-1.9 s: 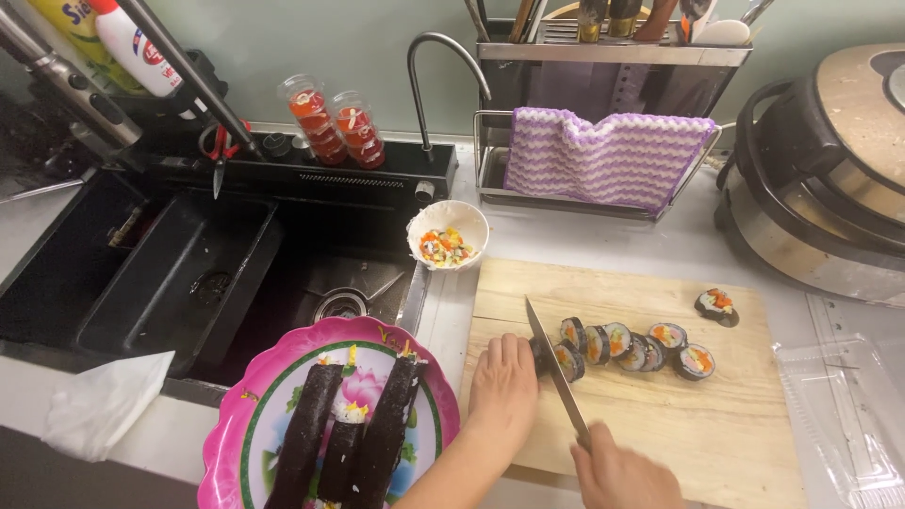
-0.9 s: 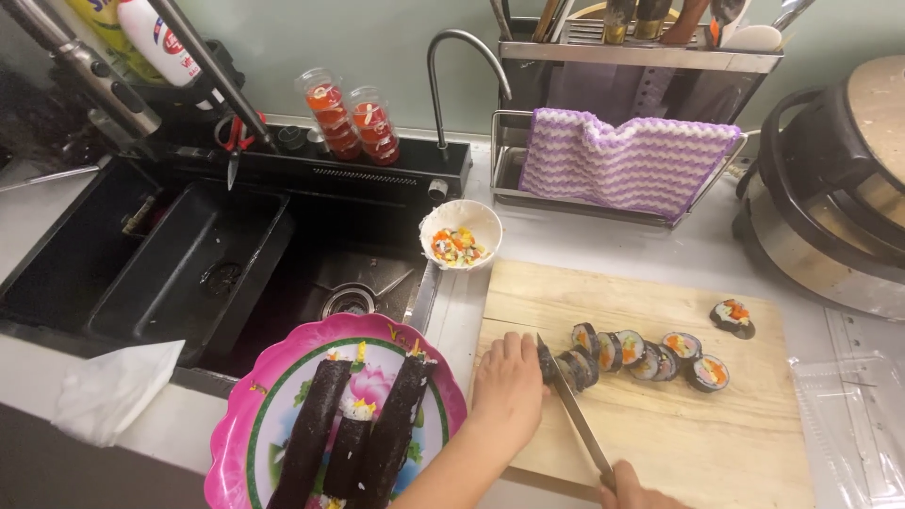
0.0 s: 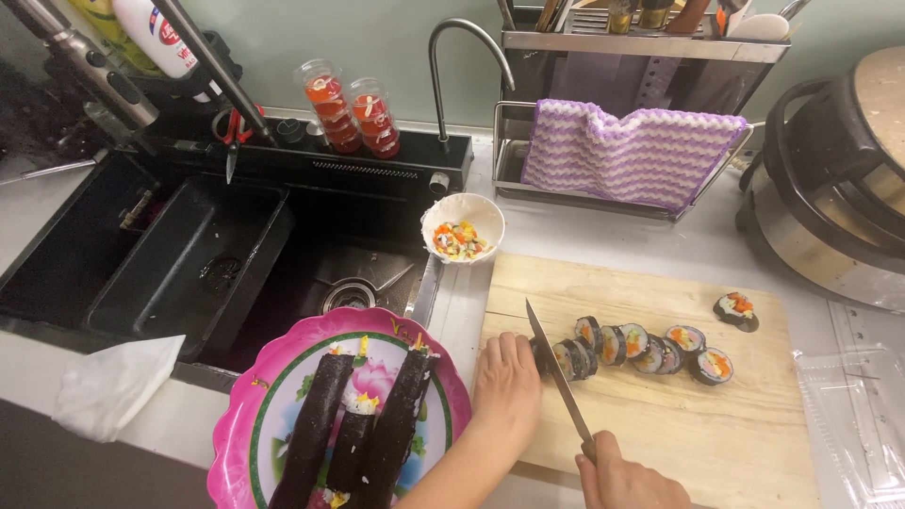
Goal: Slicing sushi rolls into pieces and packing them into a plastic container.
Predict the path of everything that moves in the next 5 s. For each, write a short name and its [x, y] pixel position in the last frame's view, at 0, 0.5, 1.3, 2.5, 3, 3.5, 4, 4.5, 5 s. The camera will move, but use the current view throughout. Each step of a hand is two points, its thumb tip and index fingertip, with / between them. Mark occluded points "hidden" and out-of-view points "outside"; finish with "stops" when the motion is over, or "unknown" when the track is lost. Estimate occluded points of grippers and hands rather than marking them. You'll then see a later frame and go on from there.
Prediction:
kitchen knife with wooden handle: [571, 404] [573, 410] [560, 399] [565, 406] [557, 391] [555, 393] [561, 415] [570, 396] [561, 407]
seaweed-wrapped sushi roll: [537, 358] [538, 357] [538, 362] [530, 359] [533, 358] [532, 359] [531, 364] [510, 370] [514, 366]
left hand: [518, 369]/[522, 347] [519, 373]/[521, 345] [518, 370]/[519, 342] [529, 375]/[513, 347] [519, 376]/[509, 346] [511, 374]/[509, 342] [513, 377]/[508, 339] [534, 399]/[504, 339] [532, 385]/[506, 347]
right hand: [579, 455]/[603, 460] [581, 458]/[604, 464] [569, 448]/[591, 452] [579, 460]/[602, 462] [565, 439]/[589, 444] [560, 435]/[583, 439] [569, 459]/[592, 462] [579, 452]/[600, 456] [574, 466]/[598, 466]

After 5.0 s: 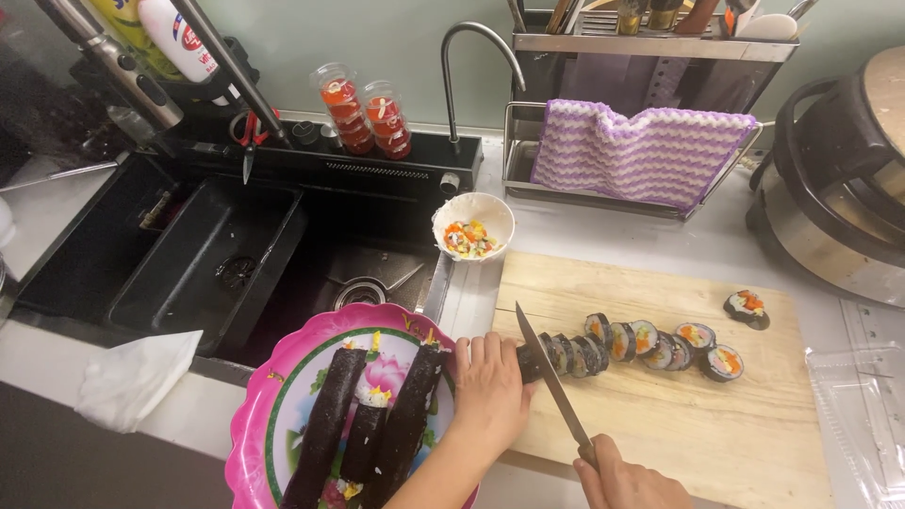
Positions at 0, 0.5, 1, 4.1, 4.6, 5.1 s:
small clear cup of red sauce: [380, 107] [380, 107] [380, 107] [380, 107] [384, 106] [431, 106]
left hand: [536, 384]/[511, 346] [536, 379]/[510, 346] [530, 374]/[510, 342] [471, 207]/[472, 172] [376, 96]/[393, 62] [442, 111]/[440, 87]
right hand: [578, 465]/[603, 465] [565, 445]/[586, 448] [565, 454]/[589, 456] unknown

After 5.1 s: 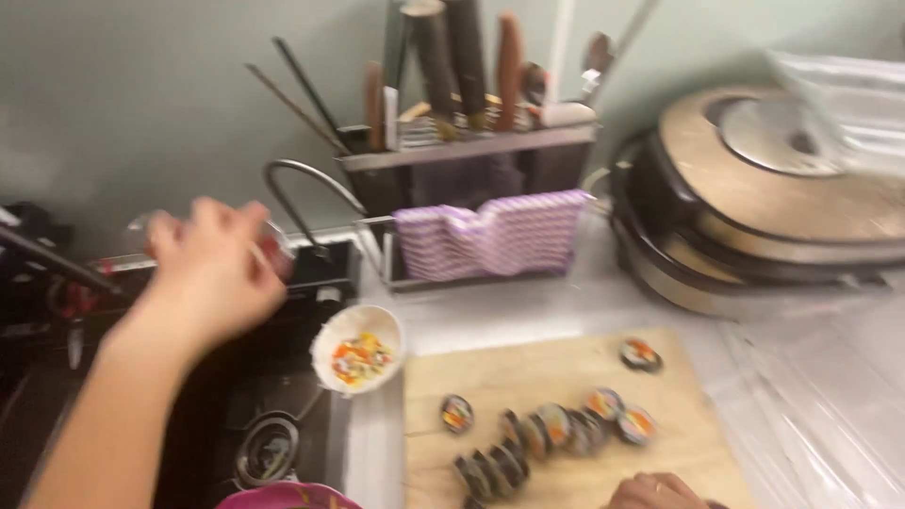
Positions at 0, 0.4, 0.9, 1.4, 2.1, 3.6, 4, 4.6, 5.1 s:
small clear cup of red sauce: [266, 250] outside [786, 423] [786, 427] [773, 403] stops
sushi slice with orange filling: [636, 426] [636, 426] [636, 426] [636, 426] [636, 426] [767, 441] [749, 423] stops
left hand: [267, 271]/[260, 242] outside/[802, 468] [756, 489]/[775, 489] [793, 494]/[799, 496] outside/[787, 498] [758, 439]/[753, 427] [739, 419]/[742, 402] [739, 417]/[743, 408] [739, 432]/[731, 410]
right hand: outside outside/[733, 478] [810, 424]/[818, 421] [792, 437]/[779, 424] [788, 436]/[776, 394] [774, 460]/[807, 436] [787, 459]/[812, 434] [775, 445]/[817, 427] [775, 445]/[820, 427]

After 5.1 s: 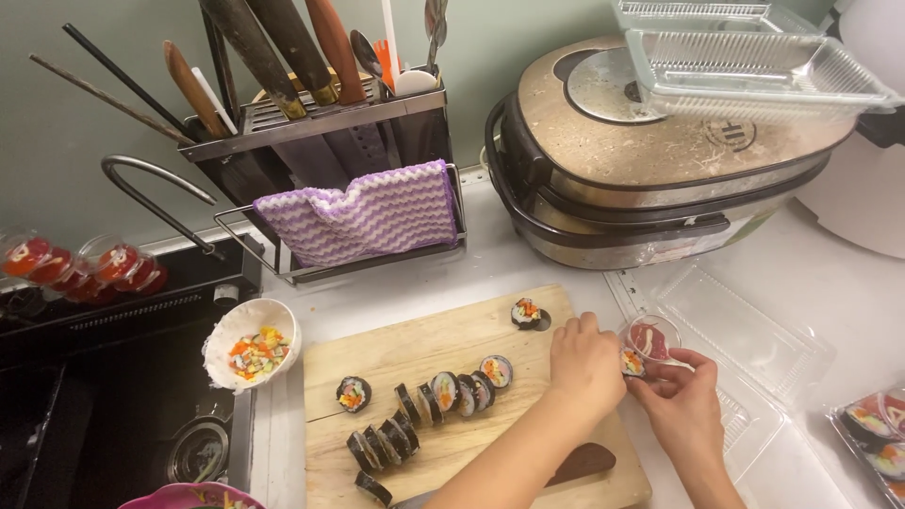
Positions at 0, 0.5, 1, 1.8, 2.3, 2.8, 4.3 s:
sushi slice with orange and green filling: [428, 403] [428, 403] [428, 403] [469, 413] [692, 379] [688, 375] hidden
sushi slice with orange and green filling: [444, 390] [444, 390] [444, 390] [444, 390] [444, 390] [444, 390] [663, 390]
left hand: [612, 375]/[608, 356] [602, 368]/[601, 359] [344, 401]/[342, 373] [392, 435]/[391, 397] [651, 483]/[663, 430] [657, 490]/[661, 428] [570, 457]/[572, 437]
right hand: [626, 382]/[669, 361] [647, 379]/[670, 361] [548, 391]/[530, 377] [461, 441]/[471, 368] [684, 397]/[733, 346] [679, 391]/[701, 345] [645, 402]/[699, 350]

